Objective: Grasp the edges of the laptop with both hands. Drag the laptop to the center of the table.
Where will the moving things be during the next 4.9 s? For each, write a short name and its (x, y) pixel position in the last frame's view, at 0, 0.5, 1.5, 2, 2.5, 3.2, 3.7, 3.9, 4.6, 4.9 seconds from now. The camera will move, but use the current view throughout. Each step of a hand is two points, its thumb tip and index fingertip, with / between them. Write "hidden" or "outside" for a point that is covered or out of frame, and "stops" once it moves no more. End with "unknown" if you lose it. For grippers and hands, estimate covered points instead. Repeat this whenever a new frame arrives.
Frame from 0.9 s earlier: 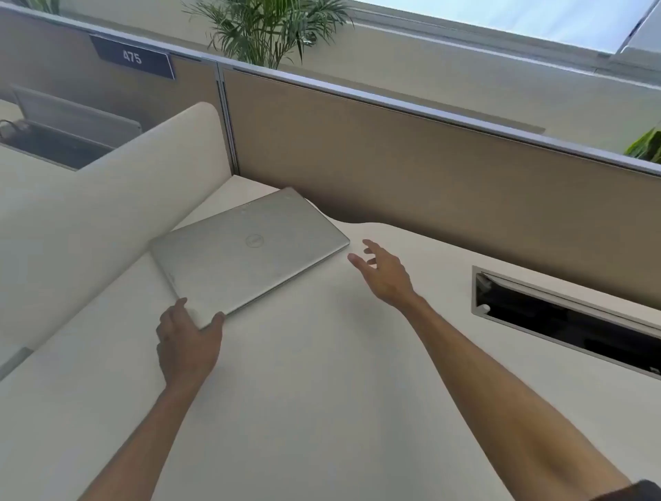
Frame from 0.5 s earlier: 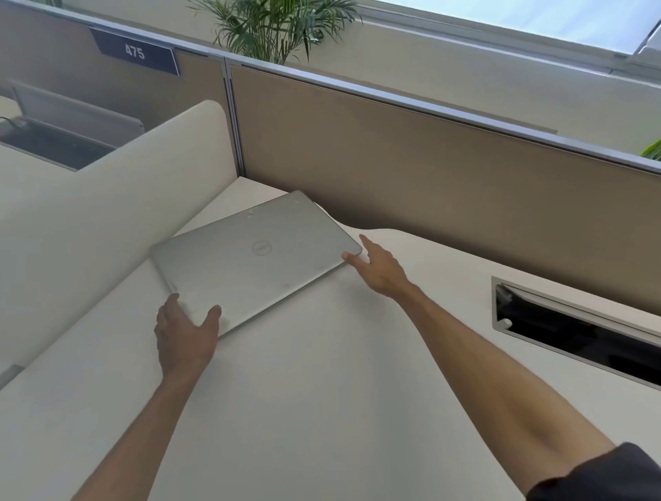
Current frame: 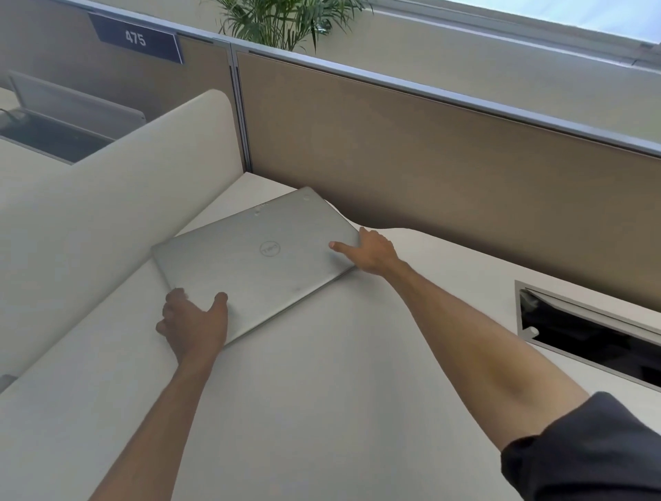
silver Dell laptop: (270, 251) (275, 262) (315, 320) (349, 376) (391, 445) outside outside outside outside outside
left hand: (222, 296)/(182, 295) (209, 283)/(186, 313) (239, 363)/(223, 379) (261, 427)/(243, 445) (287, 499)/outside outside outside outside outside outside
right hand: (331, 242)/(356, 242) (345, 239)/(368, 252) (397, 298)/(406, 310) (440, 350)/(444, 358) (492, 418)/(501, 431) (547, 490)/outside outside outside outside outside

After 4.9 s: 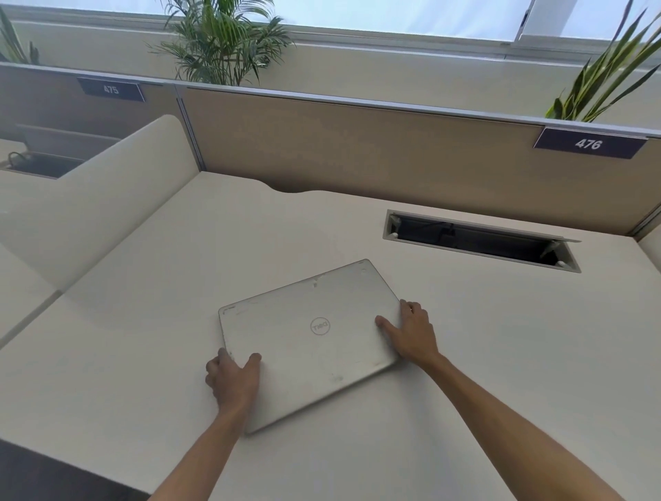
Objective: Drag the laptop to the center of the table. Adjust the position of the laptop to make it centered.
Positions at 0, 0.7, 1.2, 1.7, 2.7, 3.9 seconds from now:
silver Dell laptop: (320, 329) (321, 330) (334, 327) (350, 325) (359, 323) (358, 321)
left hand: (254, 357)/(225, 354) (247, 331)/(239, 342) (263, 308)/(259, 321) (283, 288)/(279, 301) (302, 312)/(280, 300) (290, 370)/(272, 311)
right hand: (380, 318)/(401, 304) (388, 323)/(398, 313) (403, 338)/(422, 330) (420, 350)/(446, 346) (421, 354)/(452, 348) (389, 399)/(449, 356)

